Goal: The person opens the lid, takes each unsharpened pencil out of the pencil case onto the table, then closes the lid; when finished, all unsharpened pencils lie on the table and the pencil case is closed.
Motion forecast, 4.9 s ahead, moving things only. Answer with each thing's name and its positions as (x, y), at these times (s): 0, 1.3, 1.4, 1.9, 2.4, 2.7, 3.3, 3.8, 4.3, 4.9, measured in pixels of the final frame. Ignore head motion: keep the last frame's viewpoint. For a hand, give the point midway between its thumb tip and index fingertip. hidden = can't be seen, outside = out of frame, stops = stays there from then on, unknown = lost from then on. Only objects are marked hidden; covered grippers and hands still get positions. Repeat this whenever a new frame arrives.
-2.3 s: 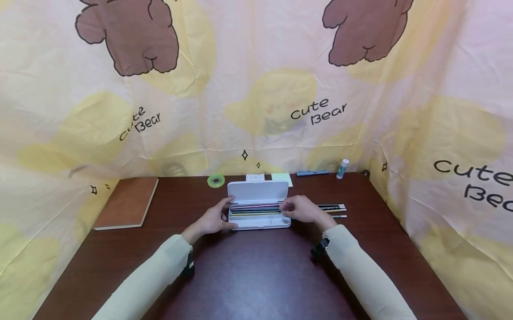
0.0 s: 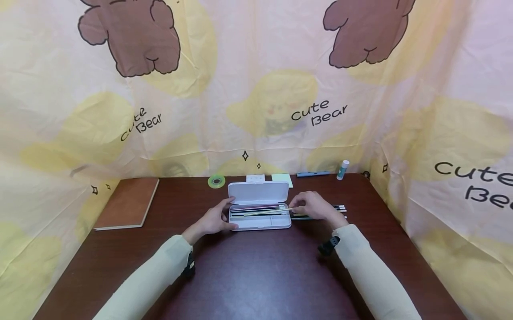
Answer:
yellow pencil: (269, 212) (316, 214) (317, 215) (318, 217) stops
right hand: (295, 210) (344, 214) (344, 215) (344, 219) (343, 218) (339, 213) (314, 205) (295, 208) (285, 215) (283, 216)

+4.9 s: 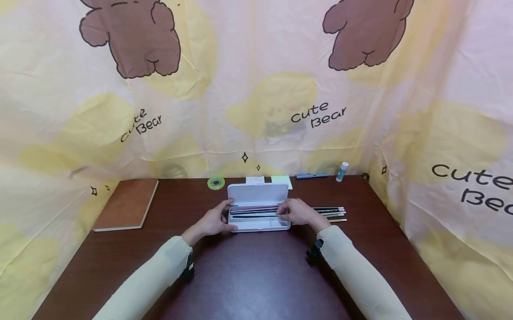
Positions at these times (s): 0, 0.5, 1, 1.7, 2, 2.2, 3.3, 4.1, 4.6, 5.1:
black pencil: (257, 216) (258, 214) (265, 214) (293, 212) (306, 213) (312, 214) (317, 222) stops
right hand: (282, 217) (282, 217) (289, 212) (320, 209) (332, 212) (338, 214) (343, 222) (334, 215) (312, 209) (291, 212)

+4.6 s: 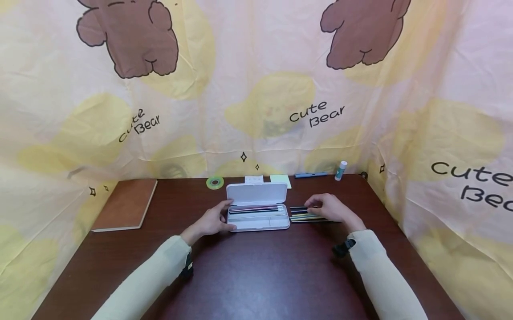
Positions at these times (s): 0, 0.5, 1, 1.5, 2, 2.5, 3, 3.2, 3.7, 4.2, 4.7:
pale yellow-green pencil: (256, 213) (256, 213) (256, 213) (256, 213) (256, 214) (256, 215) (263, 213) (273, 212) (293, 212) (309, 213) (317, 218)
right hand: (311, 208) (290, 212) (282, 218) (282, 220) (282, 218) (281, 217) (291, 212) (298, 212) (318, 211) (336, 214) (343, 221)

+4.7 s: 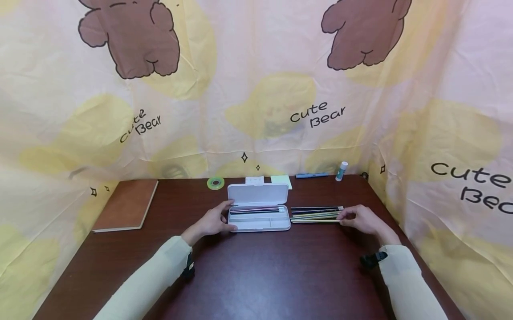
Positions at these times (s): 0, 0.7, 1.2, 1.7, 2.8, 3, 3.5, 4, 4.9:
right hand: (344, 221) (342, 222) (341, 221) (329, 212) (285, 211) (283, 213) (282, 216) stops

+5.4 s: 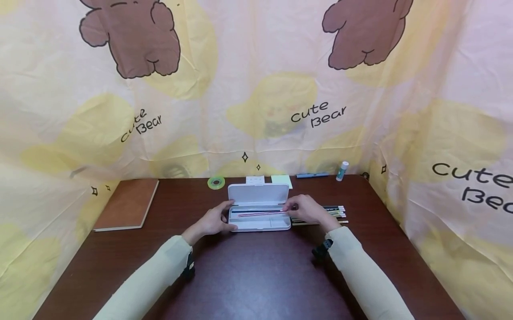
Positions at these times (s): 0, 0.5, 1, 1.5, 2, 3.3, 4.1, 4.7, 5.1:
pink pencil: (265, 214) (283, 211) (300, 211) (317, 216) (319, 226) stops
right hand: (289, 214) (308, 210) (329, 211) (345, 218) (345, 224) (315, 210) (285, 217) (281, 219) (282, 220)

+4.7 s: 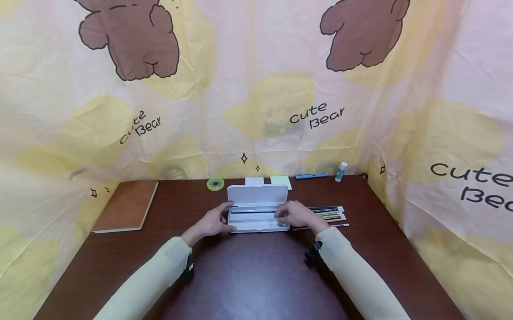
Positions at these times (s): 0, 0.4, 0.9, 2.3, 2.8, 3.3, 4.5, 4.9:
dark blue-green pencil: (256, 212) (257, 212) (257, 213) (289, 216) (307, 220) (315, 229) stops
right hand: (280, 220) (281, 221) (281, 219) (314, 215) (334, 219) (342, 228) (338, 221) (325, 214)

